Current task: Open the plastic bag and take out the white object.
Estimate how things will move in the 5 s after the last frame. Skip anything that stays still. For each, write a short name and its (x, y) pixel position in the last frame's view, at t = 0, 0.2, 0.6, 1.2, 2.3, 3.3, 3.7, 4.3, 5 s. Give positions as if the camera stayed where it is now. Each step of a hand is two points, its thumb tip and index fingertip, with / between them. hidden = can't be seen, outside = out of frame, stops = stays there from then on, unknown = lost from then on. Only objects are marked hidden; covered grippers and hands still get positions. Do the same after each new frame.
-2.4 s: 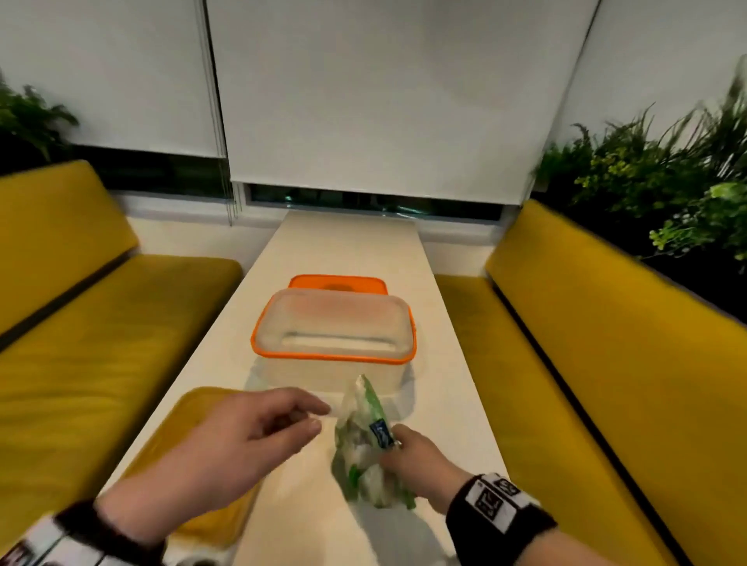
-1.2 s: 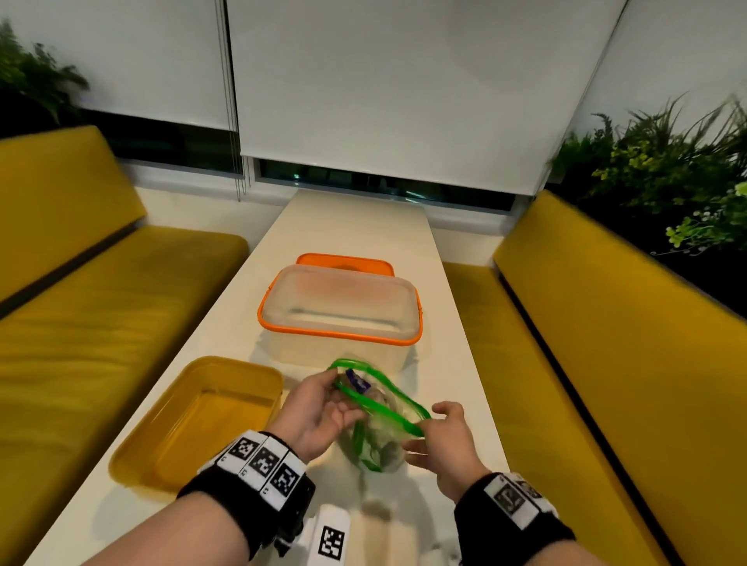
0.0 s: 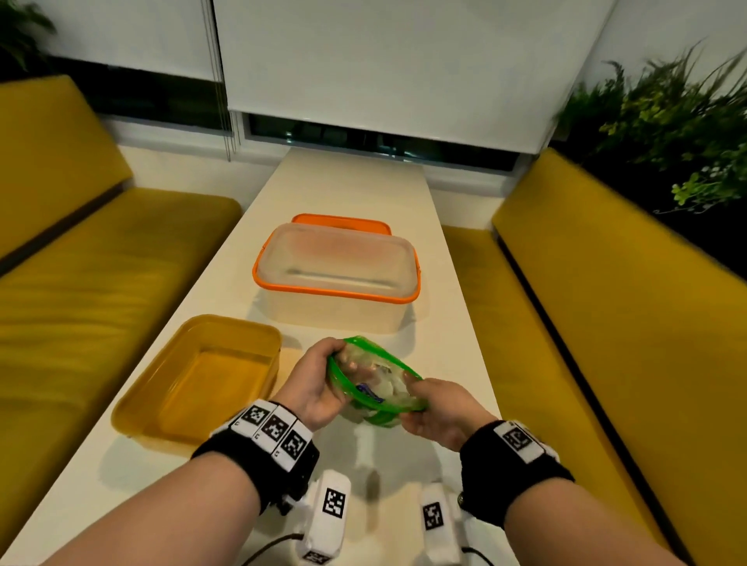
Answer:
clear plastic bag with green rim: (373, 380) (371, 382) (366, 394) (373, 403) (373, 408) (379, 415) (384, 412) (380, 416) (370, 413)
small white sachet: hidden hidden hidden hidden hidden hidden hidden (397, 374) (316, 361)
left hand: (349, 344)/(365, 348) (351, 351)/(381, 363) (350, 360)/(370, 374) (345, 367)/(368, 383) (379, 421)/(364, 371) (374, 454)/(367, 382) (381, 461)/(366, 365) (383, 393)/(368, 357) (329, 363)/(336, 364)
right hand: (402, 379)/(404, 391) (396, 381)/(381, 377) (387, 388)/(359, 380) (378, 386)/(374, 394) (381, 425)/(391, 377) (382, 448)/(389, 393) (391, 442)/(398, 379) (406, 370)/(406, 381) (387, 402)/(398, 414)

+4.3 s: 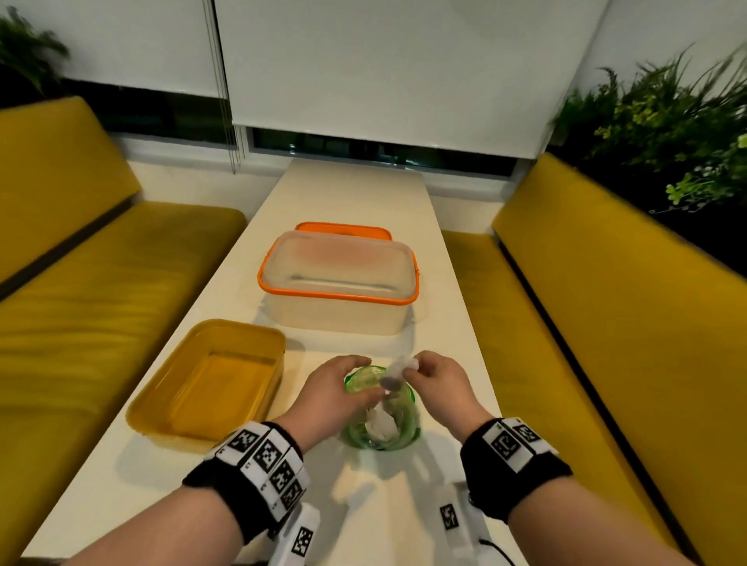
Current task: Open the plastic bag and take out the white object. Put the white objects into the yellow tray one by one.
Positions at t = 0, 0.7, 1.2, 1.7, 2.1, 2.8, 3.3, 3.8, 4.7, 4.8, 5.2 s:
small white sachet: (397, 372) (319, 361) (341, 371) hidden hidden hidden hidden hidden hidden hidden hidden
small white sachet: hidden (383, 411) (359, 377) (328, 382) (341, 389) hidden hidden hidden hidden hidden (230, 337)
small white sachet: hidden hidden hidden (378, 415) (387, 385) (423, 386) (373, 379) (227, 344) (277, 336) (281, 336) (288, 344)
left hand: (383, 390)/(369, 356) (331, 362)/(338, 363) (341, 339)/(379, 357) (340, 380)/(349, 374) (357, 367)/(371, 372) (435, 377)/(448, 385) (378, 342)/(402, 369) (234, 329)/(245, 336) (280, 332)/(288, 330) (288, 332)/(293, 330) (230, 328)/(240, 328)
right hand: (405, 368)/(405, 378) (388, 399)/(398, 410) (361, 362)/(367, 365) (383, 410)/(380, 407) (399, 375)/(397, 371) (428, 369)/(429, 344) (378, 353)/(385, 359) (228, 319)/(235, 305) (282, 322)/(293, 297) (288, 318)/(287, 300) (302, 322)/(292, 327)

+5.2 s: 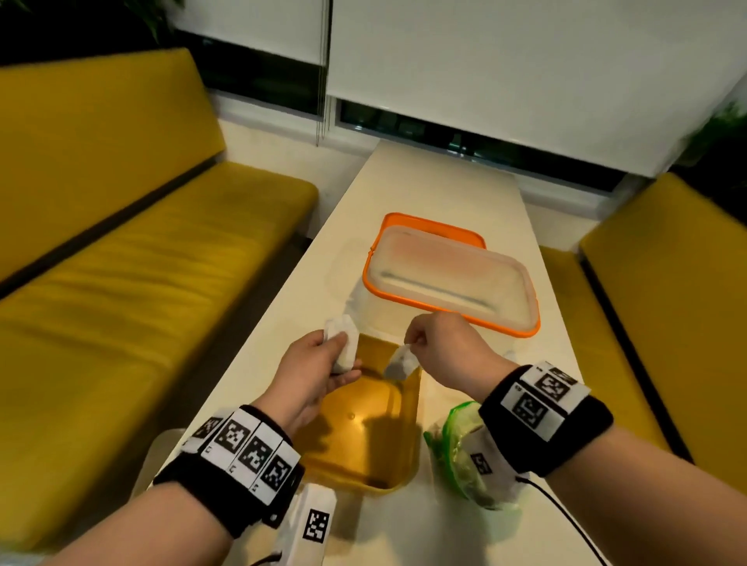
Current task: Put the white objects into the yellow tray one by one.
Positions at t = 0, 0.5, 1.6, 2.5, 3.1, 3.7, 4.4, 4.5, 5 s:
small white sachet: (341, 342) (336, 352) (349, 360) (401, 366) hidden hidden hidden hidden hidden
small white sachet: (402, 363) (395, 370) (394, 384) (394, 384) hidden hidden hidden hidden hidden
small white sachet: hidden hidden hidden hidden (495, 462) (496, 398) (501, 417) (499, 423) (438, 380)
left hand: (342, 332)/(349, 333) (332, 347)/(341, 339) (343, 358)/(350, 358) (362, 363)/(366, 351) (480, 401)/(484, 393) (485, 397)/(489, 393) (520, 423)/(533, 420) (520, 425)/(532, 422) (449, 366)/(466, 368)
right hand: (421, 340)/(406, 343) (401, 355)/(395, 337) (381, 330)/(373, 325) (453, 330)/(442, 319) (498, 454)/(506, 458) (500, 414)/(505, 400) (505, 393)/(510, 391) (504, 398)/(507, 399) (488, 453)/(480, 448)

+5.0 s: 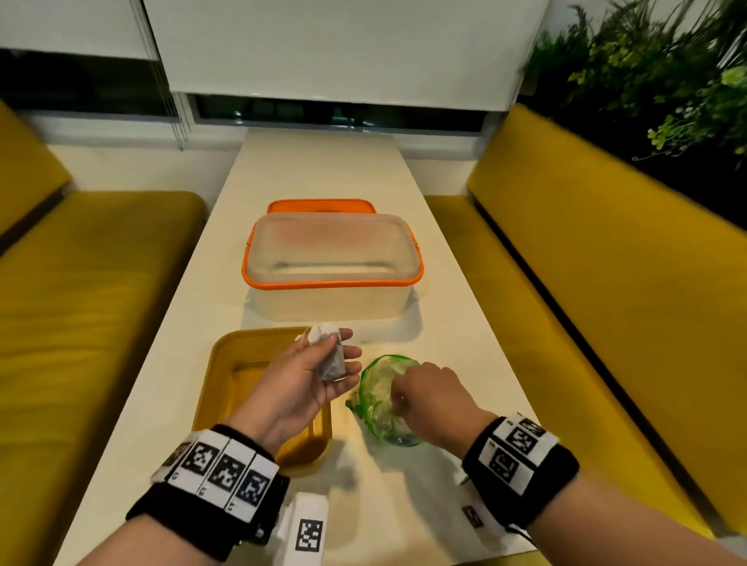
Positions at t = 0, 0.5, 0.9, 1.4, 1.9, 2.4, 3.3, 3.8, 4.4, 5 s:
small white sachet: (328, 352) (332, 351) (352, 360) hidden hidden hidden hidden hidden hidden hidden
small white sachet: hidden hidden (408, 345) (355, 360) (337, 364) (366, 353) hidden hidden hidden hidden
small white sachet: hidden hidden hidden hidden (413, 389) (397, 358) (374, 371) (323, 371) (319, 380) (342, 365)
small white sachet: hidden hidden hidden hidden hidden hidden hidden (406, 391) (416, 382) (384, 381)
left hand: (335, 335)/(352, 332) (345, 337)/(358, 338) (362, 336)/(375, 347) (368, 356)/(381, 343) (355, 367)/(356, 351) (392, 356)/(394, 344) (358, 323)/(394, 348) (338, 362)/(346, 352) (334, 364)/(339, 360) (370, 364)/(364, 356)
right hand: (399, 399)/(393, 398) (405, 385)/(404, 386) (424, 344)/(429, 346) (402, 350)/(403, 345) (414, 367)/(420, 373) (404, 338)/(406, 342) (385, 344)/(382, 344) (399, 399)/(402, 378) (420, 364)/(428, 374) (384, 356)/(371, 371)

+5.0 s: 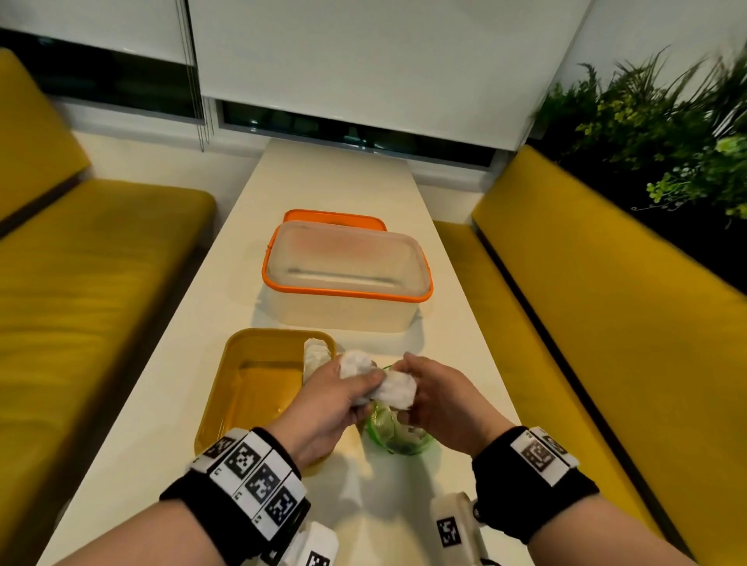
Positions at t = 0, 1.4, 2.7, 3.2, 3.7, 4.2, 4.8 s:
small white sachet: hidden hidden hidden hidden hidden (284, 364) (246, 377)
small white sachet: (356, 369) (309, 375) (270, 379) (325, 370) (356, 360) (350, 345) (311, 390)
small white sachet: (394, 389) (342, 377) (314, 382) (315, 384) (315, 387) (316, 390) hidden
left hand: (383, 371)/(378, 363) (334, 369)/(335, 362) (286, 385)/(292, 367) (348, 385)/(348, 362) (355, 367)/(357, 360) (300, 344)/(307, 347) (264, 360)/(268, 363)
right hand: (396, 365)/(382, 378) (362, 358)/(357, 361) (324, 374)/(328, 372) (337, 359)/(336, 354) (371, 355)/(381, 355) (368, 327)/(368, 330) (326, 368)/(317, 371)

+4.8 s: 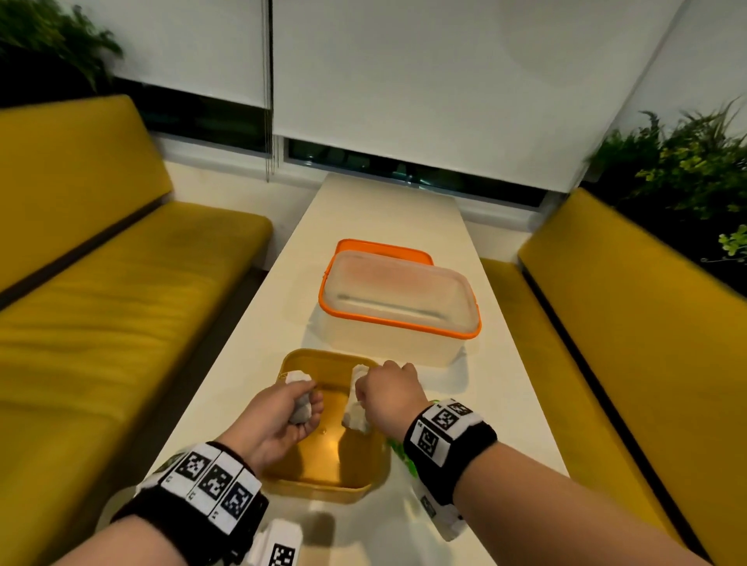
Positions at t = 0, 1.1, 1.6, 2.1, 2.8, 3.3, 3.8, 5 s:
clear plastic bag with green rim: (405, 457) (405, 457) (405, 457) (405, 457) (405, 457) (405, 457) (405, 457) (451, 453)
small white sachet: hidden hidden hidden hidden (307, 399) (333, 405) (357, 421) hidden
small white sachet: (299, 394) (311, 407) (312, 405) (336, 393) (360, 410) hidden hidden hidden
left hand: (317, 380)/(320, 383) (317, 402)/(331, 399) (319, 401)/(329, 394) (351, 388)/(352, 383) (313, 394)/(326, 393) (335, 403)/(339, 390) (319, 389)/(322, 382) (444, 448)/(437, 424)
right hand: (372, 395)/(363, 397) (358, 431)/(363, 425) (358, 436)/(363, 432) (348, 376)/(349, 377) (366, 386)/(356, 383) (340, 392)/(339, 392) (358, 412)/(357, 395) (473, 442)/(475, 418)

